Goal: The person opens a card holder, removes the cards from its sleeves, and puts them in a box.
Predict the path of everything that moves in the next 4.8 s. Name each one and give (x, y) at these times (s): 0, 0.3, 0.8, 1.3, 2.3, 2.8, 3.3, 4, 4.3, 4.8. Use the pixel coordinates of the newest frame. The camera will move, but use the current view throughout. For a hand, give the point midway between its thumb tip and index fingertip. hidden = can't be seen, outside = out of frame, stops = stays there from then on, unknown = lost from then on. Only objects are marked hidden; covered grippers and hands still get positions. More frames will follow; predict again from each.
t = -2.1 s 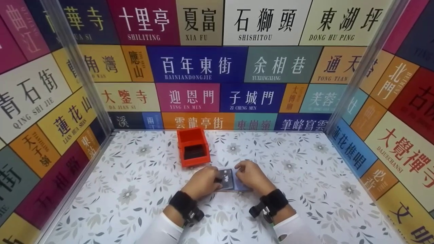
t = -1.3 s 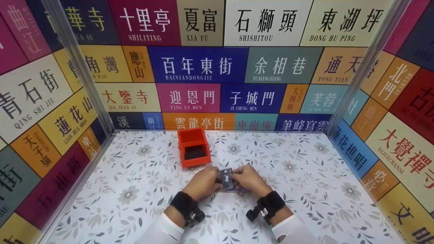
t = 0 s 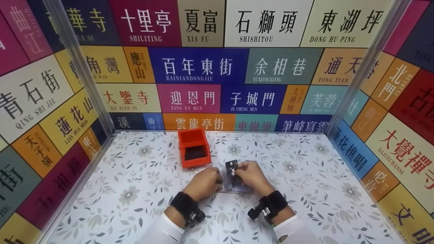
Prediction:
black VIP card: (233, 173) (233, 165) (228, 164) (227, 165) (202, 152) (199, 151) (201, 151) (195, 151) stops
left hand: (225, 183) (224, 178) (225, 159) (228, 160) (211, 149) (201, 151) (201, 152) (202, 157) (216, 163) (223, 178)
right hand: (239, 168) (240, 164) (236, 163) (235, 164) (242, 173) (245, 179) stops

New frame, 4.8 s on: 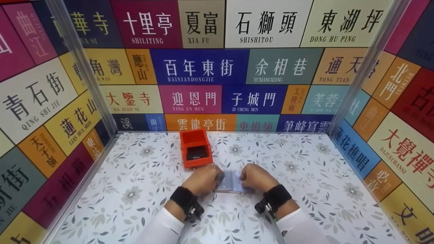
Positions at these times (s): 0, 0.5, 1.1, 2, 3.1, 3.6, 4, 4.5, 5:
right hand: (248, 180) (247, 180) (247, 180) (245, 178) (243, 173) (252, 170) (244, 170) (240, 173) (240, 171)

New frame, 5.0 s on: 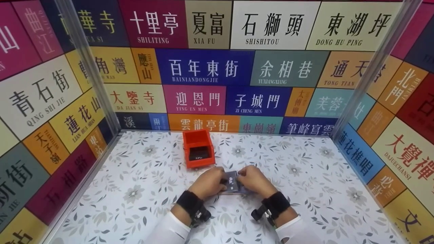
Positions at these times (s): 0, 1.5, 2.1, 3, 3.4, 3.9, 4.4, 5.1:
black VIP card: (231, 181) (238, 172) (233, 165) (230, 163) (220, 156) (207, 150) stops
left hand: (231, 183) (229, 185) (228, 160) (230, 158) (222, 151) (209, 146) (203, 148) (207, 152)
right hand: (242, 173) (246, 166) (242, 162) (239, 163) (244, 174) (247, 179) stops

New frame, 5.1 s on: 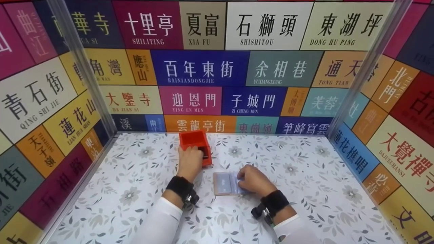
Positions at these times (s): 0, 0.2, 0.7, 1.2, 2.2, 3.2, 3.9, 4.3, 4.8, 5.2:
left hand: (203, 152) (204, 154) (211, 157) (224, 174) (224, 180) (226, 183) (225, 183) (225, 181) (224, 184) (224, 185)
right hand: (244, 179) (243, 179) (244, 179) (243, 179) (244, 179) (243, 179) (231, 180) (239, 175) (250, 171) (249, 172)

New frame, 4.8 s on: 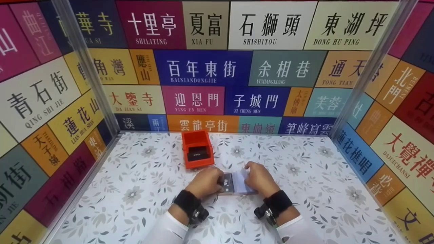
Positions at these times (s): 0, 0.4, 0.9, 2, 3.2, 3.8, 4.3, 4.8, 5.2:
black VIP card: (227, 183) (227, 183) (227, 183) (229, 181) (233, 179) (237, 167) (231, 164) (230, 164) (225, 159)
left hand: (226, 184) (227, 184) (225, 183) (227, 184) (227, 185) (227, 176) (231, 160) (230, 160) (226, 155)
right hand: (252, 171) (252, 172) (249, 175) (242, 172) (240, 174) (245, 164) (240, 163) (239, 164) (242, 172)

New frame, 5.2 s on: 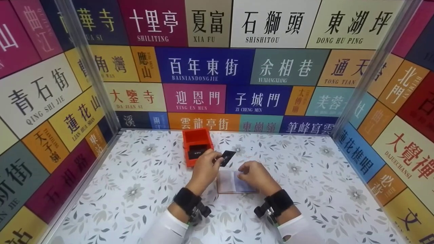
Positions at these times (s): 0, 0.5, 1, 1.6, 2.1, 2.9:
black VIP card: (227, 158) (216, 153) (205, 149) (206, 151) (203, 150) hidden
left hand: (227, 154) (218, 149) (205, 145) (205, 147) (206, 152) (215, 150)
right hand: (243, 171) (247, 178) stops

